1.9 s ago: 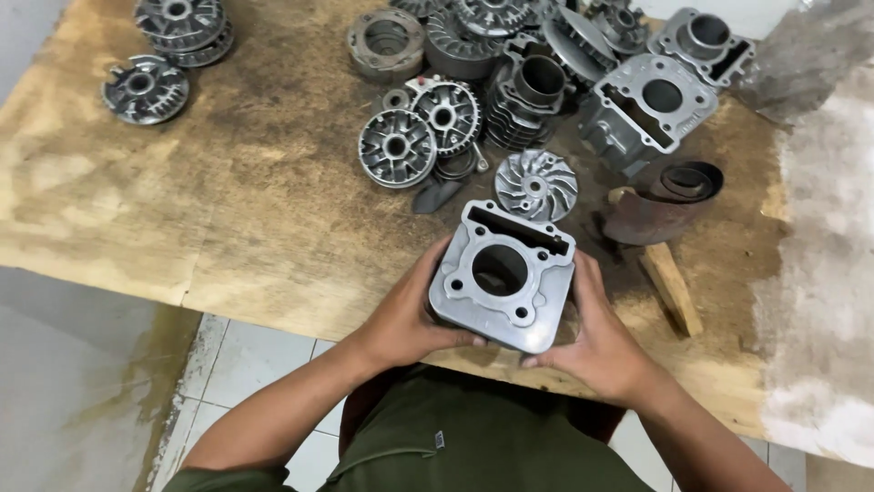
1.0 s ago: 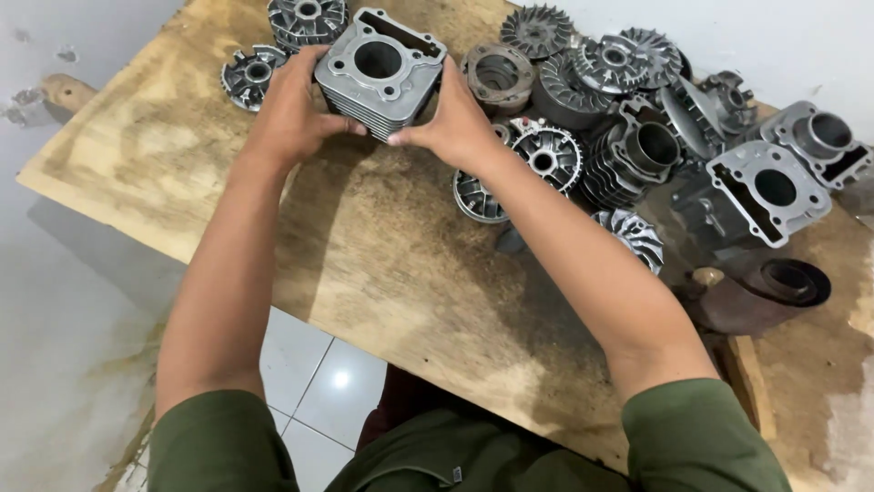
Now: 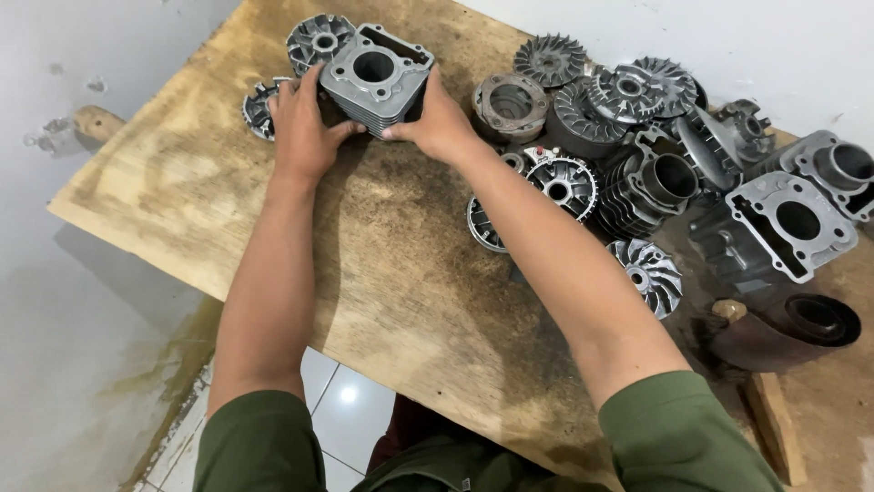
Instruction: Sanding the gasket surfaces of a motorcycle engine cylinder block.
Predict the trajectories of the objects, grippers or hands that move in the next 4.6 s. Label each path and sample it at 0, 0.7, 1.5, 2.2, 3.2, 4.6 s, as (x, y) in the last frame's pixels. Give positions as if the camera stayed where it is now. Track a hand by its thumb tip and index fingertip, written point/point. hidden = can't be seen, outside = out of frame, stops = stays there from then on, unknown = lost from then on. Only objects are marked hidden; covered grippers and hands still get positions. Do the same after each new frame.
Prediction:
grey finned engine cylinder block: (374, 78) (397, 88) stops
grey finned engine cylinder block: (780, 231) (780, 231) (799, 226) (769, 212) (655, 343) (602, 349)
brown sandpaper roll: (785, 332) (785, 332) (785, 332) (785, 332) (785, 332) (778, 361)
left hand: (362, 132)/(320, 65) (363, 127)/(321, 55) (755, 284)/(736, 190) (776, 268)/(723, 176) (597, 397)/(636, 261) (549, 376)/(601, 306)
right hand: (386, 139)/(429, 63) (463, 266)/(455, 204) (803, 264)/(842, 240) (790, 247)/(807, 226) (674, 428)/(666, 371) (694, 393)/(682, 388)

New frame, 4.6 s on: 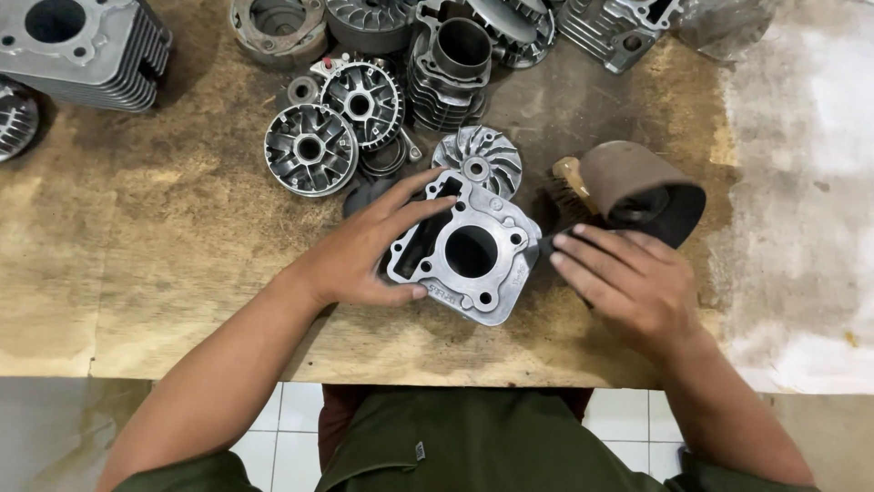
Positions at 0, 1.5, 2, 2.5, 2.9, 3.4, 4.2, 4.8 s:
grey finned engine cylinder block: (466, 249) (453, 243) (450, 242) (448, 247) stops
brown sandpaper roll: (639, 195) (568, 211) (565, 203) (566, 203) (569, 208) (569, 199) (582, 183) (595, 190)
left hand: (428, 295)/(457, 202) (425, 251)/(442, 184) (416, 231)/(443, 194) (415, 218)/(444, 198) (415, 213)/(444, 200) (417, 206)/(446, 198) (416, 204)/(445, 195) (427, 223)/(445, 199)
right hand: (571, 256)/(557, 257) (544, 293)/(523, 289) (542, 311)/(528, 310) (539, 296)/(521, 292) (546, 312)/(521, 312) (548, 300)/(524, 298) (543, 276)/(521, 271) (522, 258)/(502, 234)

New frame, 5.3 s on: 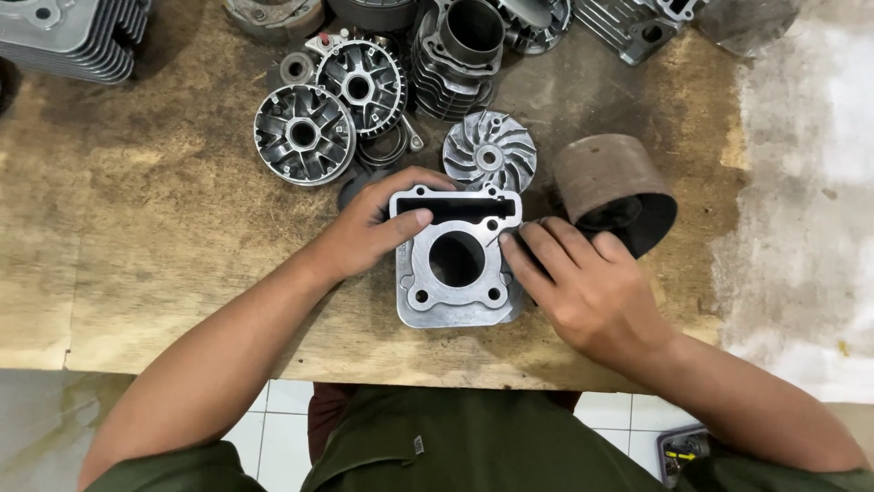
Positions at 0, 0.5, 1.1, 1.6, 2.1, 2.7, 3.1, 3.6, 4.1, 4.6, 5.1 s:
brown sandpaper roll: (615, 194) (619, 204) (605, 182) (618, 193) (619, 178) (577, 165) (561, 168) (563, 175) (573, 193) (576, 219) (618, 208)
right hand: (531, 267)/(509, 228) (530, 269)/(514, 217) (524, 269)/(506, 242) (541, 270)/(524, 227) (533, 265)/(508, 240) (559, 282)/(507, 260) (539, 280)/(507, 267) (541, 281)/(517, 277) (552, 303)/(524, 294) (540, 347)/(504, 326) (550, 310)/(516, 286)

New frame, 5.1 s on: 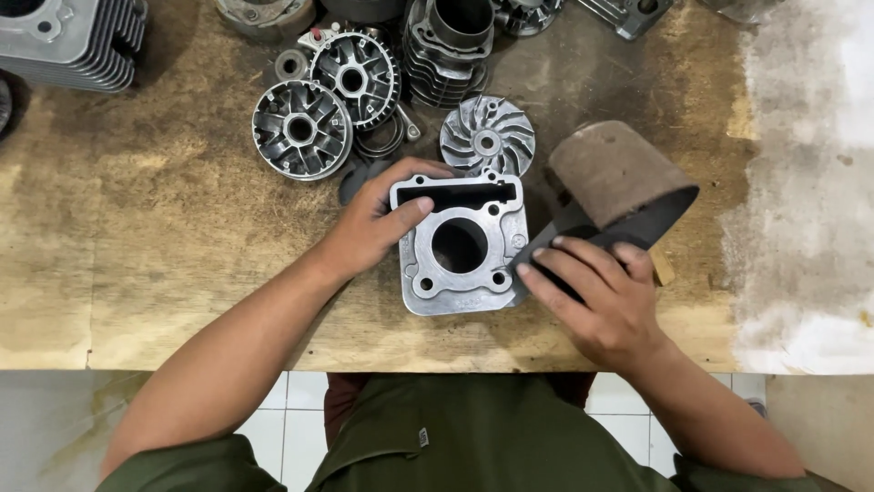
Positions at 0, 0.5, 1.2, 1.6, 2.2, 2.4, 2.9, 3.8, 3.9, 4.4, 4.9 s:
brown sandpaper roll: (620, 183) (587, 173) (570, 163) (573, 169) (617, 175) (584, 201) (591, 191) (575, 182) (554, 199) (552, 188) (559, 185)
left hand: (430, 206)/(447, 179) (433, 209)/(450, 179) (434, 210)/(450, 183) (434, 210)/(450, 183) (435, 211)/(451, 184) (438, 219)/(450, 186) stops
right hand: (555, 291)/(519, 269) (549, 276)/(510, 264) (538, 271)/(506, 259) (553, 280)/(517, 271) (577, 290)/(540, 271) (547, 316)/(515, 290) (544, 291)/(507, 274) (539, 296)/(498, 281) (537, 299)/(493, 290) (537, 301)/(489, 291) (535, 297)/(484, 273)

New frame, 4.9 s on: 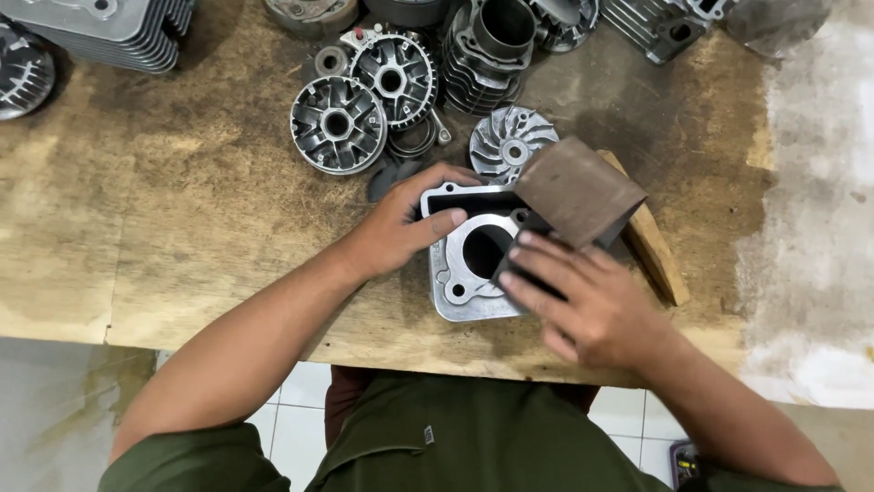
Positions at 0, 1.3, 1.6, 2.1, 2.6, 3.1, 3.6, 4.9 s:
brown sandpaper roll: (579, 195) (524, 212) (516, 209) (501, 196) (506, 166) (514, 149) (524, 131) (599, 119)
left hand: (465, 223)/(472, 193) (440, 203)/(471, 190) (442, 204)/(474, 180) (427, 193)/(455, 166) (418, 190)/(474, 187) (405, 171)/(473, 197) (383, 175)/(462, 188) (455, 249)/(472, 190)
right hand: (547, 304)/(500, 277) (492, 346)/(457, 291) (484, 352)/(447, 290) (484, 361)/(444, 288) (474, 357)/(432, 261) (455, 337)/(425, 227) (453, 291)/(437, 193) (504, 250)/(477, 189)

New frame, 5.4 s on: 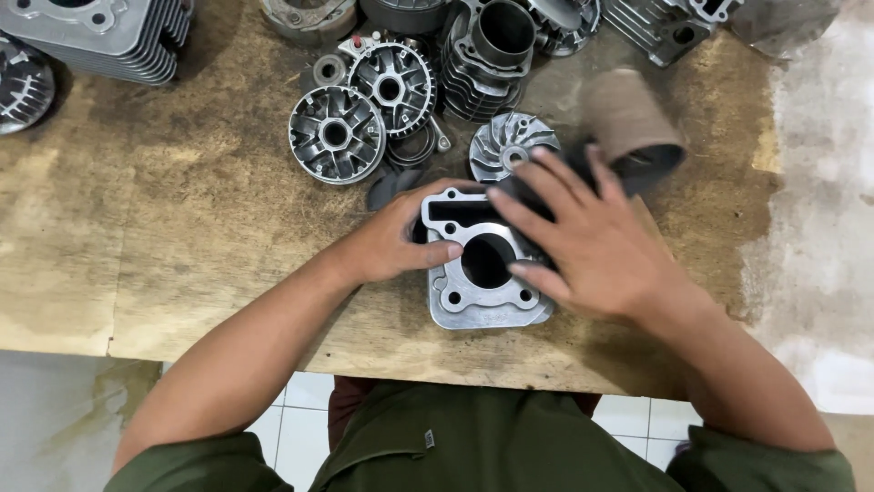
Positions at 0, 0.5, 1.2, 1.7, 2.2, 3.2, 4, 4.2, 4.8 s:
brown sandpaper roll: (630, 126) (655, 151) (593, 163) (582, 194) (570, 201) (538, 215) (535, 194) (543, 178) (589, 160)
left hand: (457, 253)/(474, 194) (460, 254)/(482, 194) (460, 252)/(478, 194) (460, 252)/(479, 192) (460, 252)/(478, 194) (460, 247)/(480, 200) (447, 222)/(480, 193) (449, 220)/(472, 183) (440, 205)/(480, 187)
right hand: (513, 263)/(499, 191) (576, 244)/(533, 179) (554, 265)/(494, 241) (547, 316)/(498, 268) (517, 349)/(488, 282) (499, 379)/(456, 298) (490, 381)/(442, 279) (496, 352)/(453, 256) (500, 329)/(483, 223)

